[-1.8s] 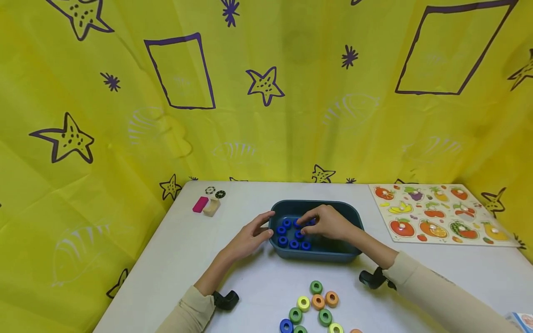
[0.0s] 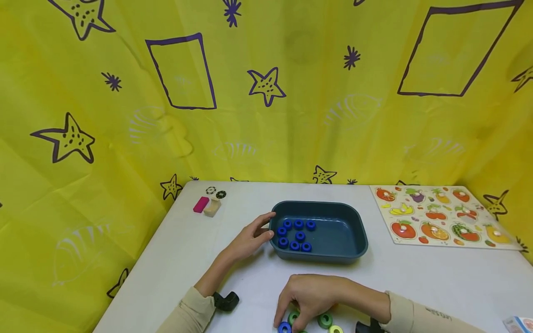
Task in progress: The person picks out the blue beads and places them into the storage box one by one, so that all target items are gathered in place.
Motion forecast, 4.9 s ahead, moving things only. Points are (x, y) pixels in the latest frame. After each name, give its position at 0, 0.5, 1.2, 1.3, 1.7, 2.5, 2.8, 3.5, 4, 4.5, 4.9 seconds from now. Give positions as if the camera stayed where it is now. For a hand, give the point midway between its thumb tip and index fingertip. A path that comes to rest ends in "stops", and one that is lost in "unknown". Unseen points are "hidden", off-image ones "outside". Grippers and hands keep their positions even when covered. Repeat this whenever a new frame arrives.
blue ring bead: (284, 328) (283, 330) (284, 316) (286, 298) (312, 230) (313, 237) stops
right hand: (288, 330) (287, 330) (287, 314) (291, 296) (316, 235) (318, 238) (315, 237) outside outside outside (299, 307)

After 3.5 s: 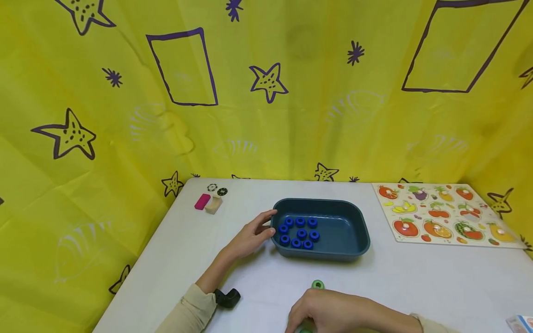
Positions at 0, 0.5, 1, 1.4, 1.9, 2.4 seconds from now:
blue ring bead: hidden hidden hidden (298, 303) (320, 227) (322, 226)
right hand: outside outside outside (301, 304) (323, 230) (325, 228)

